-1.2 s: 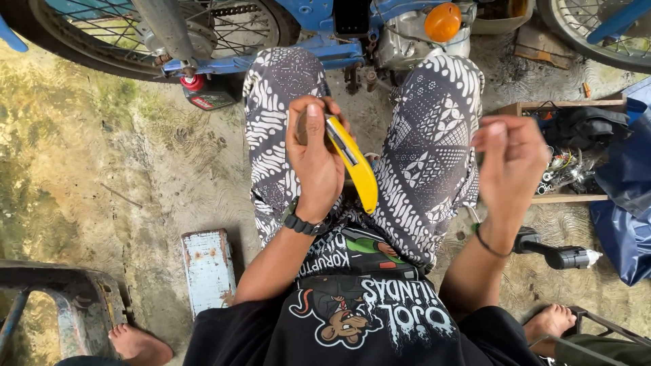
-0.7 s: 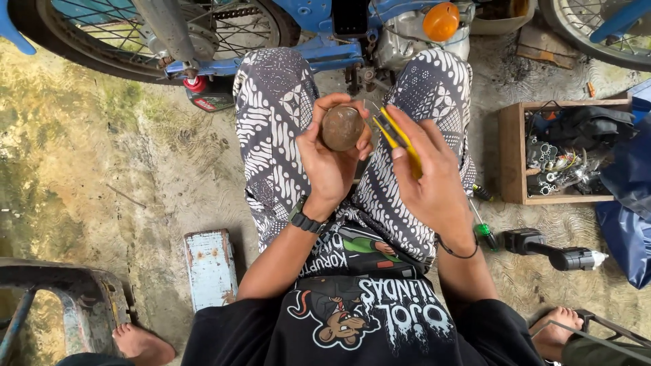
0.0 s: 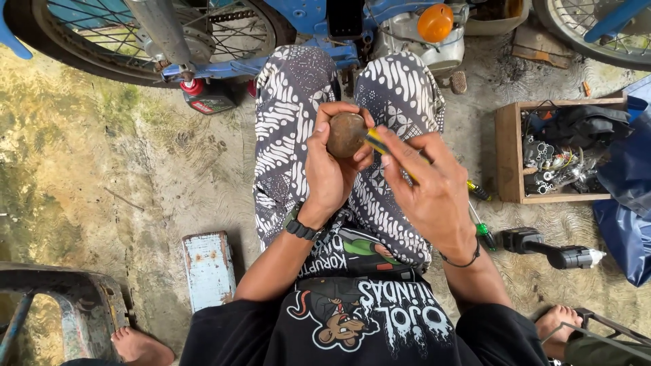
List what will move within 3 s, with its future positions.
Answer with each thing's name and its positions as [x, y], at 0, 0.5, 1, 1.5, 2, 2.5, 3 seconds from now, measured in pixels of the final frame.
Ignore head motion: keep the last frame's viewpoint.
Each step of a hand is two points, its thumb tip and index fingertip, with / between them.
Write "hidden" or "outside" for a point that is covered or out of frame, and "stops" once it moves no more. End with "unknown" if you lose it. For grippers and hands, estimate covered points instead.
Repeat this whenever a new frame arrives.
yellow utility knife: [390, 153] [389, 153] [426, 88] [429, 24] [502, 9] [484, 121] [401, 163]
round rusty brown metal cap: [345, 135] [337, 141] [282, 141] [278, 142] [329, 132] [338, 144] [348, 143]
left hand: [328, 120]/[355, 108] [317, 129]/[342, 117] [257, 135]/[282, 123] [253, 135]/[279, 125] [309, 122]/[333, 114] [319, 129]/[344, 125] [331, 124]/[357, 123]
right hand: [391, 155]/[383, 128] [390, 154]/[384, 130] [408, 80]/[424, 75] [423, 21]/[429, 27] [486, 5]/[492, 8] [478, 127]/[475, 111] [395, 165]/[396, 142]

